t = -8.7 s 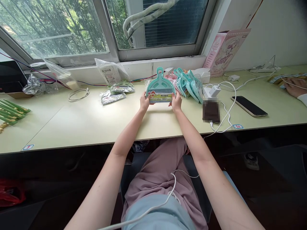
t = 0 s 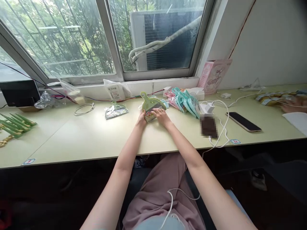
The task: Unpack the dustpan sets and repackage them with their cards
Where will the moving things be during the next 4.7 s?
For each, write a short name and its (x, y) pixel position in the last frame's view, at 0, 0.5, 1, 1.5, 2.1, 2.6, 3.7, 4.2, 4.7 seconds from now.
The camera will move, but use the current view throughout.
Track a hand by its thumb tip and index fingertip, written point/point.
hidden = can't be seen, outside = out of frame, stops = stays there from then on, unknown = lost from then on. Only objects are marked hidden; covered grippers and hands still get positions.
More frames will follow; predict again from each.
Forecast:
green dustpan: (153, 105) (147, 107) (153, 105) (154, 109) (153, 113) (156, 116) (153, 108) (155, 110) (156, 113)
green hand brush with gray bristles: (153, 105) (147, 106) (153, 104) (154, 108) (153, 112) (155, 115) (154, 108) (155, 111) (156, 114)
colorful printed product card: (152, 115) (151, 113) (155, 112) (158, 114) (158, 116) (162, 117) (165, 111) (171, 115) hidden
clear plastic bag: (153, 109) (150, 112) (153, 108) (152, 113) (146, 113) (143, 121) (116, 116) stops
left hand: (145, 109)/(144, 107) (139, 109)/(141, 108) (143, 108)/(148, 107) (141, 109)/(144, 107) (128, 108)/(129, 105) (134, 109)/(135, 112) (143, 109)/(146, 110) unknown
right hand: (158, 115)/(151, 113) (160, 117)/(156, 119) (154, 111)/(157, 114) (156, 113)/(160, 115) (157, 115)/(160, 115) (162, 117)/(166, 116) (165, 111)/(168, 113) (175, 111)/(173, 112) (161, 111)/(161, 111)

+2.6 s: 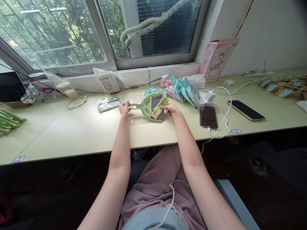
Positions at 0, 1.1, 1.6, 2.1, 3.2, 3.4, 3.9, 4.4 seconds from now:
green dustpan: (152, 107) (149, 98) (151, 101) (152, 104) (128, 95) (138, 98) (145, 109) (135, 101)
green hand brush with gray bristles: (152, 106) (150, 99) (151, 101) (152, 104) (180, 104) (168, 106) (164, 113) (163, 111)
colorful printed product card: (159, 107) (162, 101) (169, 106) hidden (168, 109) hidden hidden hidden
clear plastic bag: (139, 112) (109, 109) stops
left hand: (129, 101)/(130, 103) (138, 100)/(142, 101) unknown
right hand: (158, 108)/(163, 106) (162, 101)/(165, 103) (173, 101)/(171, 102) (158, 101)/(157, 101) (186, 96)/(178, 100) (180, 95)/(173, 101) (172, 104)/(170, 104) (168, 101)/(166, 101)

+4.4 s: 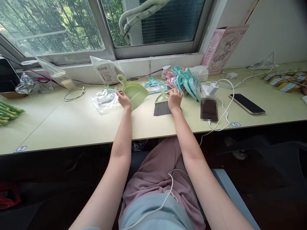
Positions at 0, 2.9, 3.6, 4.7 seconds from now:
green dustpan: (135, 93) (155, 98) (158, 100) (154, 94)
green hand brush with gray bristles: (163, 103) (155, 98) (158, 100) (154, 95)
left hand: (122, 93)/(121, 90) (151, 94)/(152, 91) (155, 95)/(155, 91) (150, 95)/(149, 94)
right hand: (169, 93)/(167, 94) (161, 91)/(161, 92) (161, 89)/(164, 91) (174, 90)/(171, 89)

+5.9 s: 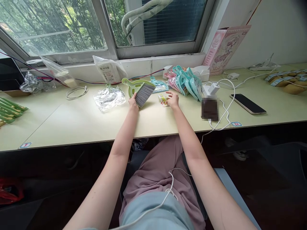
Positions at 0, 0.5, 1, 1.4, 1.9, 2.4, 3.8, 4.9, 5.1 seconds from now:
green dustpan: hidden (142, 91) (145, 90) (148, 89) (154, 89) (155, 89) stops
green hand brush with gray bristles: hidden (143, 92) (146, 91) (149, 90) (154, 89) (154, 89) stops
colorful printed product card: (164, 100) (166, 91) (167, 89) (164, 90) (160, 94) stops
right hand: (166, 100)/(165, 93) (165, 97)/(166, 93) (164, 93)/(166, 92) (161, 92)/(164, 94) (157, 98)/(158, 99) (157, 98)/(159, 100) (166, 96)/(168, 97) (164, 94)/(168, 93) (163, 94)/(166, 93)

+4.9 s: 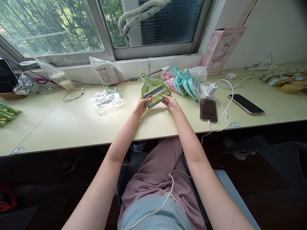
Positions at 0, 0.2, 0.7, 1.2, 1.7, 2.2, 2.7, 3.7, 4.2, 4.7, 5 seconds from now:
green dustpan: (155, 90) (155, 90) (157, 90) (158, 91) (158, 92) (158, 91) (162, 87) (160, 91) (153, 101) stops
green hand brush with gray bristles: (154, 90) (154, 90) (156, 89) (157, 90) (158, 91) (158, 91) (162, 86) (159, 91) (152, 100) stops
colorful printed product card: (158, 96) (158, 97) (160, 95) (161, 96) (161, 97) (161, 97) (165, 92) (163, 96) (157, 104) stops
clear plastic bag: (107, 101) (107, 101) (107, 101) (118, 97) (124, 106) (127, 96) (131, 89) (135, 100) (128, 99) (125, 93) (130, 90)
left hand: (152, 99)/(149, 91) (152, 100)/(150, 92) (149, 95)/(149, 92) (134, 102)/(136, 99) (144, 102)/(141, 98) (132, 97)/(138, 94) (125, 93)/(132, 91) (143, 102)/(143, 101) (132, 99)/(133, 98) (129, 97)/(130, 96) (137, 95)/(139, 95)
right hand: (162, 95)/(166, 94) (161, 95)/(164, 94) (160, 97)/(165, 95) (161, 96)/(165, 95) (162, 97)/(166, 95) (163, 96)/(166, 95) (166, 94)/(169, 93) (164, 96)/(167, 95) (159, 102)/(160, 99) stops

